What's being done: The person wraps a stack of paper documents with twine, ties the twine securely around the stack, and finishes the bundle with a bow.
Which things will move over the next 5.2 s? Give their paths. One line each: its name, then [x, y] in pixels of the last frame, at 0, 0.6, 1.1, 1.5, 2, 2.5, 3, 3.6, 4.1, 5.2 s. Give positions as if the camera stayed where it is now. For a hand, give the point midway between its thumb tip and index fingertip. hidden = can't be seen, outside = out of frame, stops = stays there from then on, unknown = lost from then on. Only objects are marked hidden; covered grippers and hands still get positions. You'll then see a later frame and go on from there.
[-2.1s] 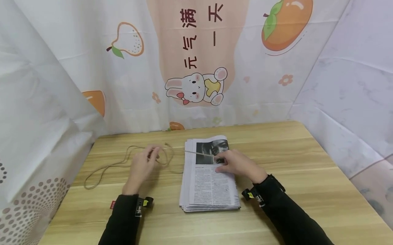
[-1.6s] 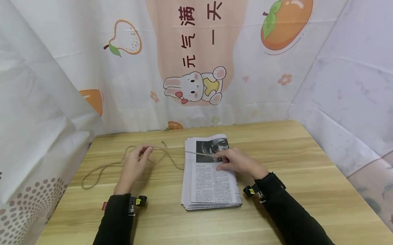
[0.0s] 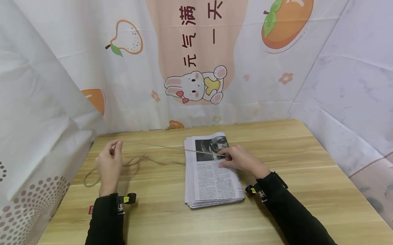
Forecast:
length of brown twine: [141, 157] [143, 158] [145, 158] [145, 159] [145, 159] [148, 161] [161, 160] [179, 152] [180, 153] [200, 158]
left hand: [122, 142] [107, 146] [120, 155] [174, 182] [175, 165] [166, 173] [173, 173] [190, 161] [198, 165] [194, 167]
right hand: [221, 162] [223, 160] [229, 151] [230, 148] [230, 150] [229, 150] [229, 147] [222, 155] [219, 156] [227, 164]

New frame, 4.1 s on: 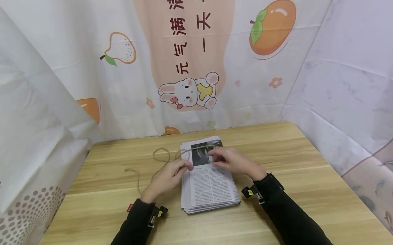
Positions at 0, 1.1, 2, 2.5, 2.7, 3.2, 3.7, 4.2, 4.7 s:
length of brown twine: [176, 158] [195, 163] [201, 159] [204, 160] [204, 160] [206, 163] [203, 164] stops
left hand: [193, 170] [190, 172] [170, 173] [165, 169] [160, 173] [140, 172] [138, 175] [173, 163] [193, 169]
right hand: [213, 160] [222, 167] [230, 151] [253, 155] [264, 150] [267, 144] [262, 152] [257, 147] [249, 145]

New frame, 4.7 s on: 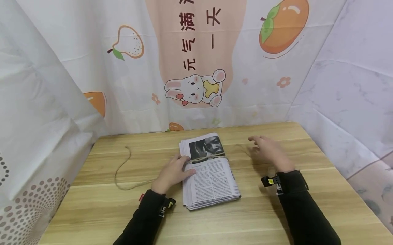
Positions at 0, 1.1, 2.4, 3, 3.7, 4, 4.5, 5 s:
left hand: [196, 166] [186, 162] [188, 165] [189, 168] [199, 179] [208, 187] [213, 199] [213, 206]
right hand: [254, 144] [231, 159] [234, 157] [235, 157] [232, 145] [227, 144] [220, 140] [218, 142]

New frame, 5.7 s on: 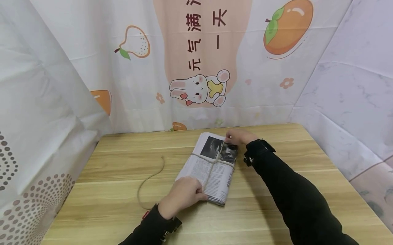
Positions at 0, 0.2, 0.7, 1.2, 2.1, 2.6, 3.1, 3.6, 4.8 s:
stack of folded newspapers: [210, 167] [210, 167] [210, 165] [210, 165] [210, 164] [212, 158] [211, 149] [211, 137] [213, 178]
length of brown twine: [215, 161] [215, 160] [216, 159] [215, 158] [215, 156] [215, 153] [219, 146] [217, 143] [213, 176]
left hand: [204, 200] [200, 197] [195, 193] [196, 193] [193, 190] [194, 190] [196, 178] [189, 155] [176, 168]

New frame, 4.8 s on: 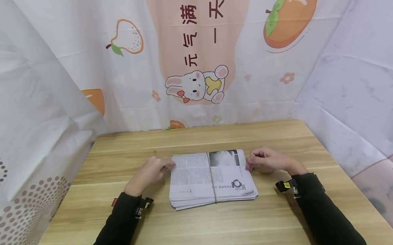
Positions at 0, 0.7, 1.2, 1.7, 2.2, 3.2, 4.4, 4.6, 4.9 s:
left hand: [174, 168] [144, 172] [126, 164] [99, 158] [102, 149] [129, 149] [150, 148] [154, 148] [158, 148]
right hand: [255, 164] [264, 160] [278, 153] [291, 151] [288, 149] [281, 149] [277, 150] [276, 147] [274, 142]

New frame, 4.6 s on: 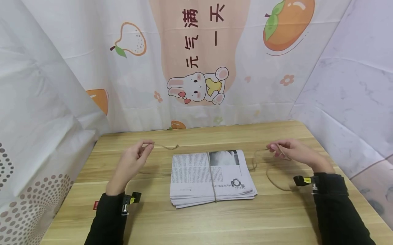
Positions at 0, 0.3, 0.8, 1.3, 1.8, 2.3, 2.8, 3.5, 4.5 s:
length of brown twine: [212, 176] [212, 176] [212, 174] [212, 173] [211, 168] [212, 170] [212, 170] [211, 168] [211, 166]
left hand: [155, 147] [160, 147] [180, 147] [197, 148] [205, 167] [208, 175] [210, 176] [209, 167] [189, 174]
right hand: [275, 148] [273, 143] [263, 144] [243, 143] [232, 159] [229, 169] [225, 168] [233, 167] [262, 159]

